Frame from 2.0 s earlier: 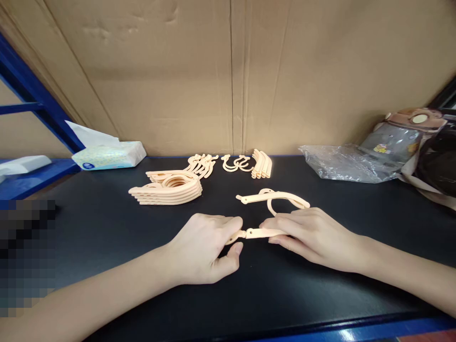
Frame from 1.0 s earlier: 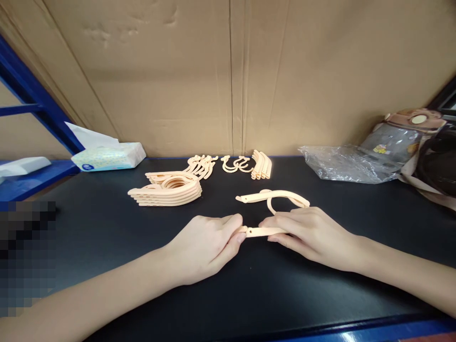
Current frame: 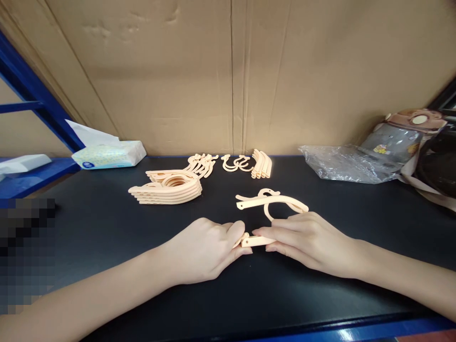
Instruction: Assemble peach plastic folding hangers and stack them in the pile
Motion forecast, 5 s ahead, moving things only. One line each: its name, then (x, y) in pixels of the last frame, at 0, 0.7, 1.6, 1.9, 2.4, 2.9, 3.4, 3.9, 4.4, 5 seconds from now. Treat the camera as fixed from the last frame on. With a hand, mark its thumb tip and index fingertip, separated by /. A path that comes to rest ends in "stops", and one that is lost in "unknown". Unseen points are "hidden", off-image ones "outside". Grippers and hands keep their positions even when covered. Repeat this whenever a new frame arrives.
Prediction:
left hand: (247, 246)/(233, 251) (242, 244)/(228, 248) (244, 246)/(231, 250) (243, 246)/(230, 250) (241, 247)/(229, 249) (238, 247)/(227, 248) (231, 242)/(224, 249) (241, 243)/(225, 247) (242, 248)/(226, 246) (247, 253)/(225, 247)
right hand: (271, 246)/(256, 238) (268, 249)/(255, 248) (267, 247)/(252, 236) (267, 245)/(252, 236) (267, 246)/(249, 235) (268, 248)/(250, 239) (267, 251)/(252, 249) (267, 250)/(252, 246) stops

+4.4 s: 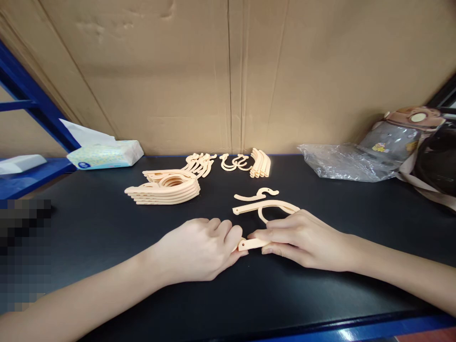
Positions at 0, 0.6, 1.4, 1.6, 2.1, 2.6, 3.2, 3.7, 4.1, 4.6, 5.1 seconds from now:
peach notched hanger extension: hidden (235, 248) hidden hidden hidden hidden (228, 205) (250, 229) (258, 238) (263, 242) (241, 222)
left hand: (240, 248)/(224, 246) (245, 253)/(223, 247) (247, 259)/(223, 251) (248, 263)/(227, 255) (244, 251)/(230, 255) (247, 263)/(228, 263) (226, 234)/(240, 242) (227, 227)/(256, 222) (248, 254)/(259, 231) (246, 256)/(262, 240) (239, 234)/(252, 216)
right hand: (266, 249)/(250, 244) (265, 247)/(250, 243) (265, 253)/(249, 244) (266, 254)/(250, 244) (268, 248)/(259, 233) (270, 216)/(266, 220) (275, 204)/(267, 203) (275, 203)/(269, 198) (275, 203)/(269, 199) (274, 205)/(266, 202) (270, 217)/(262, 215)

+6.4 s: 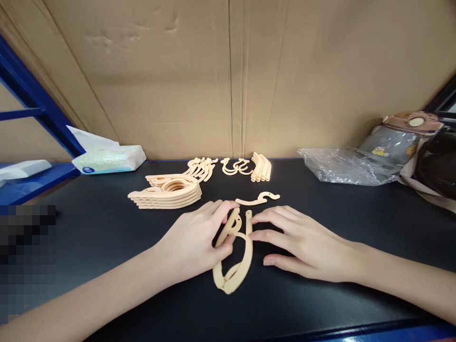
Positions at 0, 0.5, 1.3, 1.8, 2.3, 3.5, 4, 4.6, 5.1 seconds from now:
peach folding hanger body with hook: (234, 252) (223, 232) (218, 231) (223, 231) (223, 223) (233, 220) (237, 225) (237, 227) (239, 228)
peach notched hanger extension: (231, 228) (234, 212) (231, 212) hidden hidden (239, 210) (244, 215) (245, 218) (245, 221)
peach notched hanger extension: (258, 199) (258, 200) (302, 221) (290, 211) (281, 223) (278, 219) (279, 226) (275, 231) (272, 235)
left hand: (228, 234)/(237, 210) (224, 213)/(227, 216) (222, 212)/(223, 218) (233, 251)/(238, 250) (237, 239)/(236, 248) (245, 235)/(245, 238) (249, 243)/(248, 248) (249, 246)/(243, 252) (248, 245)/(246, 252)
right hand: (266, 262)/(249, 240) (273, 218)/(261, 205) (292, 207)/(284, 221) (278, 214)/(291, 213) (273, 225)/(283, 228) (274, 222)/(275, 232) (266, 238)/(268, 239) (268, 237)/(265, 234) (270, 238)/(271, 231)

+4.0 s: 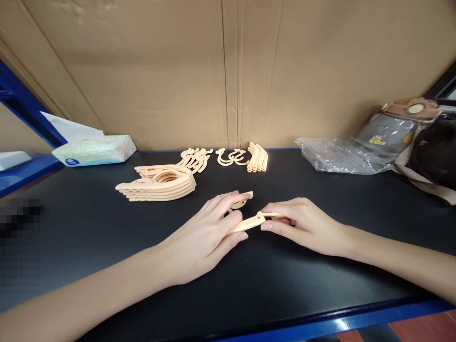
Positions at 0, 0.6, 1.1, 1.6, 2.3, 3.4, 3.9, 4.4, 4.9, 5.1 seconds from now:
peach folding hanger body with hook: (231, 215) (231, 217) (233, 218) (232, 218) (228, 218) (227, 222) (228, 229) (231, 228) stops
peach notched hanger extension: (238, 204) (239, 208) (240, 210) (240, 212) (239, 210) (228, 197) (231, 197) (238, 202) stops
peach notched hanger extension: (274, 215) (270, 220) (268, 224) (269, 226) (273, 229) (248, 224) (247, 236) (247, 239) (250, 236) (250, 234)
left hand: (244, 233)/(242, 238) (243, 236)/(238, 243) (242, 235)/(241, 242) (241, 237)/(241, 240) (241, 233)/(241, 240) (234, 215)/(234, 201) (234, 217)/(235, 208) (236, 226)/(241, 215) (243, 229)/(242, 215) (242, 229)/(243, 217)
right hand: (261, 227)/(263, 229) (264, 226)/(261, 223) (265, 227)/(267, 220) (264, 226)/(266, 216) (260, 238)/(266, 221) (272, 238)/(255, 241) (269, 262)/(267, 256) (274, 247)/(250, 249) (275, 242)/(248, 235) (274, 241)/(248, 234)

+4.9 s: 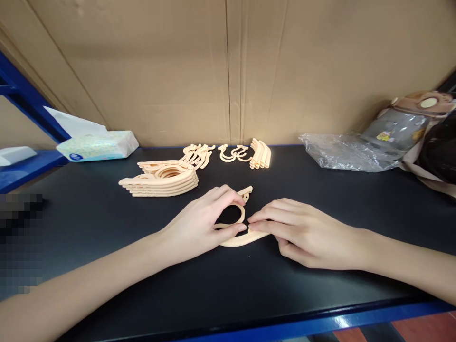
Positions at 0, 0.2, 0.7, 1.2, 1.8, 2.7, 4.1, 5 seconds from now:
peach folding hanger body with hook: (235, 222) (235, 223) (240, 223) (247, 219) (258, 226) (260, 229) (247, 215) (182, 164)
peach notched hanger extension: (242, 198) (243, 198) (238, 202) (238, 203) (242, 216) (245, 218) (232, 226) (164, 173)
peach notched hanger extension: (252, 232) (253, 230) (255, 227) (258, 222) (271, 213) (264, 208) hidden (168, 154)
left hand: (246, 225)/(245, 211) (245, 225)/(246, 213) (230, 205)/(241, 208) (228, 210)/(246, 209) (226, 215)/(250, 213) (233, 223)/(252, 210) (243, 242)/(247, 192) (190, 177)/(196, 144)
right hand: (278, 238)/(251, 231) (277, 238)/(251, 230) (278, 220)/(261, 224) (279, 204)/(260, 210) (275, 205)/(263, 211) (270, 225)/(265, 209) (269, 213)/(273, 220) (270, 209)/(259, 202)

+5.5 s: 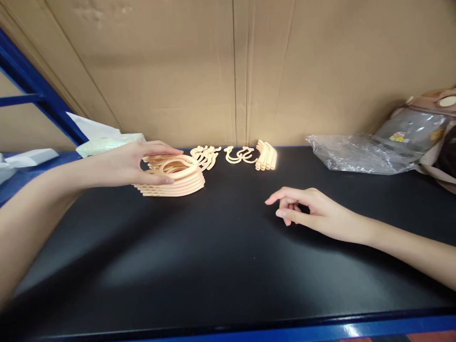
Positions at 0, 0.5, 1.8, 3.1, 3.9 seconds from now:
left hand: (177, 173)/(181, 155) (179, 174)/(184, 158) (159, 181)/(167, 152) (236, 220)/(249, 190) (241, 231)/(255, 210)
right hand: (278, 212)/(267, 208) (278, 215)/(267, 211) (277, 216)/(268, 214) (277, 214)/(267, 212) (256, 143)/(273, 141)

